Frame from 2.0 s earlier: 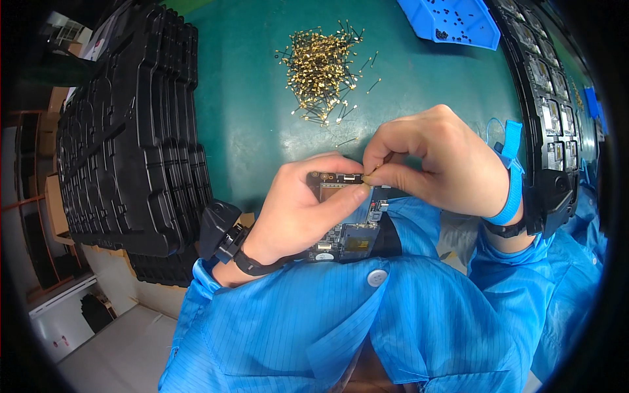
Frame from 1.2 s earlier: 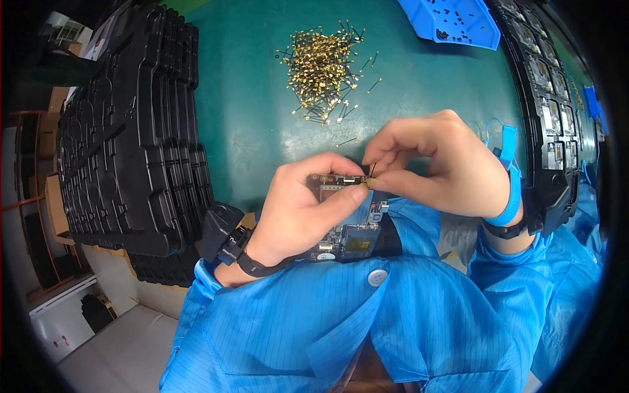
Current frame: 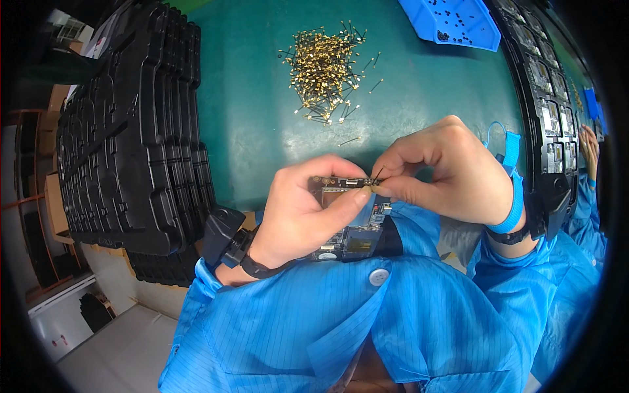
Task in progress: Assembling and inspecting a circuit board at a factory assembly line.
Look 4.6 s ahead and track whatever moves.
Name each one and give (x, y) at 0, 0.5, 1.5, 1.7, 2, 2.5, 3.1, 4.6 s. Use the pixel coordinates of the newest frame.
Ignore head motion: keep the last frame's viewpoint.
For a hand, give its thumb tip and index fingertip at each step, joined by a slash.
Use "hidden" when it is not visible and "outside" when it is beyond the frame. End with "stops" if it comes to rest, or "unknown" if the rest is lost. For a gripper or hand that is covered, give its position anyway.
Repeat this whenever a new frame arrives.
black circuit board assembly: (351, 218) (350, 217) (349, 220) (351, 221) (352, 223) (356, 221) (322, 214) (360, 207)
thin black cable with gold connectors: (378, 174) (380, 172) (379, 178) (380, 179) (381, 182) (388, 182) hidden (382, 153)
left hand: (365, 198)/(363, 179) (366, 195)/(363, 179) (366, 200)/(362, 187) (367, 199)/(364, 187) (370, 203)/(364, 188) (374, 200)/(369, 185) (347, 143)/(368, 144) (360, 177)/(363, 179)
right hand: (389, 188)/(389, 178) (392, 183)/(389, 177) (390, 186)/(385, 181) (390, 191)/(389, 184) (392, 195)/(393, 186) (398, 190)/(395, 183) (366, 175)/(355, 126) (392, 182)/(382, 168)

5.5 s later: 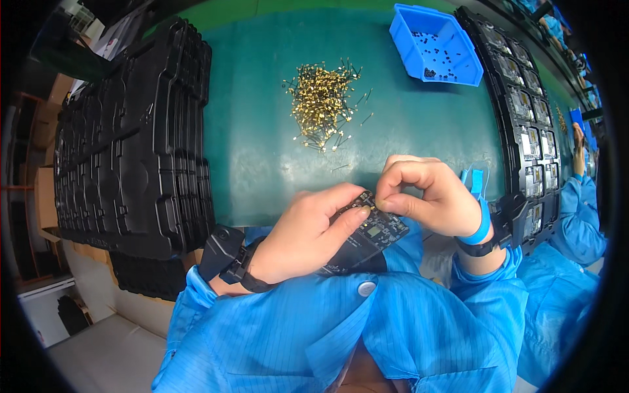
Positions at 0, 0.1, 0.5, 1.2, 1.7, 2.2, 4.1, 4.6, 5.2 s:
right hand: (382, 206)/(383, 202) (382, 208)/(386, 203) (383, 211)/(387, 203) (387, 213)/(389, 200) (387, 212)/(389, 201) (390, 204)/(394, 193) (399, 215)/(392, 198) (398, 213)/(392, 198) (390, 210)/(391, 197)

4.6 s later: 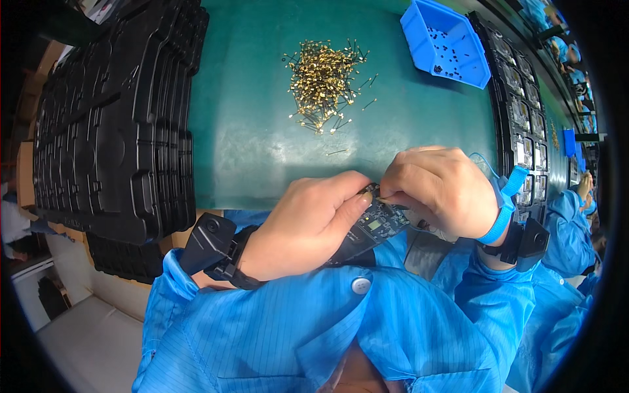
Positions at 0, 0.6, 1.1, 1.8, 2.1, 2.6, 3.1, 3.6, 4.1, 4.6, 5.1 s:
right hand: (398, 205)/(393, 190) (390, 202)/(392, 188) (390, 201)/(391, 187) (391, 199)/(392, 191) (396, 197)/(395, 188) (400, 210)/(390, 193) (402, 212)/(390, 195) (396, 207)/(394, 195) (390, 210)/(394, 198) (395, 212)/(398, 202) (396, 213)/(401, 202)

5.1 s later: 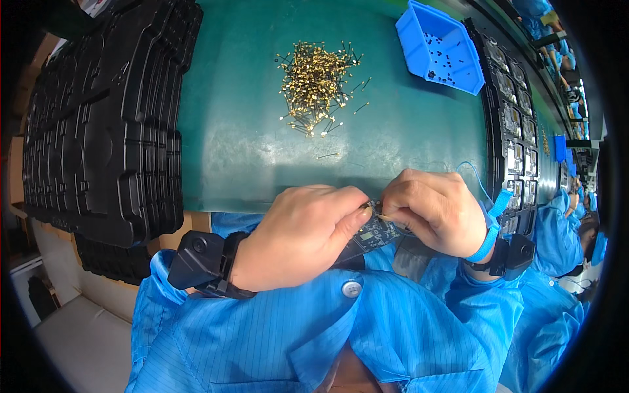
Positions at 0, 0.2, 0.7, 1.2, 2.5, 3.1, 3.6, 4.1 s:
black circuit board assembly: (355, 240) (357, 242) (358, 242) (360, 243) (365, 245) (366, 245) (361, 251) (361, 251)
thin black cable with gold connectors: (378, 212) (379, 213) (380, 214) (380, 215) (382, 220) (383, 219) (378, 226) (378, 228)
left hand: (365, 215)/(353, 214) (365, 219)/(354, 217) (362, 219)/(356, 217) (366, 225)/(357, 217) (364, 232)/(360, 222) (368, 232)/(362, 222) (362, 238)/(357, 228) (363, 238)/(358, 229)
right hand: (388, 219)/(394, 209) (390, 221)/(394, 212) (391, 222)/(395, 212) (392, 221)/(394, 211) (392, 230)/(389, 220) (392, 231)/(389, 219) (388, 236)/(387, 227) (389, 236)/(386, 228)

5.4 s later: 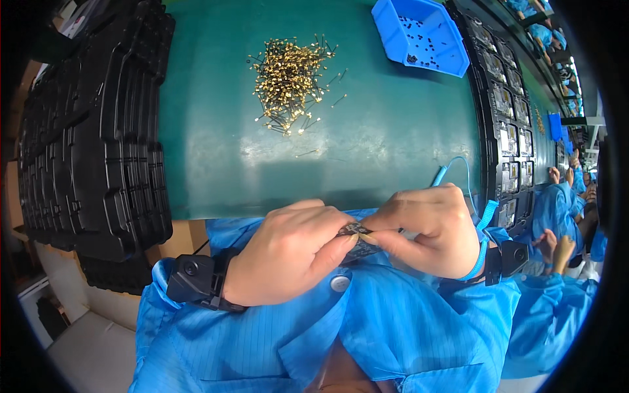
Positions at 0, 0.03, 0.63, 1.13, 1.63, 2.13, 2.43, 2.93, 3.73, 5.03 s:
black circuit board assembly: (354, 250) (354, 250) (358, 252) (357, 254) (349, 246) (323, 204) (279, 222) (294, 225) (324, 230) (327, 236)
thin black cable with gold connectors: (361, 229) (361, 230) (365, 232) (366, 228) (366, 224) (351, 202) (341, 187) (322, 160) (362, 189) hidden
left hand: (350, 241)/(348, 229) (350, 243)/(347, 231) (354, 245)/(350, 237) (360, 249)/(349, 241) (349, 239)/(344, 228) (319, 150)/(333, 149) (308, 169)/(354, 160) (330, 176)/(352, 196) (330, 208)/(338, 165) (336, 239)/(353, 194)
right hand: (376, 239)/(373, 229) (375, 239)/(373, 230) (377, 242)/(377, 234) (377, 246)/(377, 238) (375, 239)/(374, 216) (386, 200)/(385, 157) (357, 184)/(366, 135) (342, 190)/(333, 163) (363, 199)/(363, 183) (350, 223)/(354, 209)

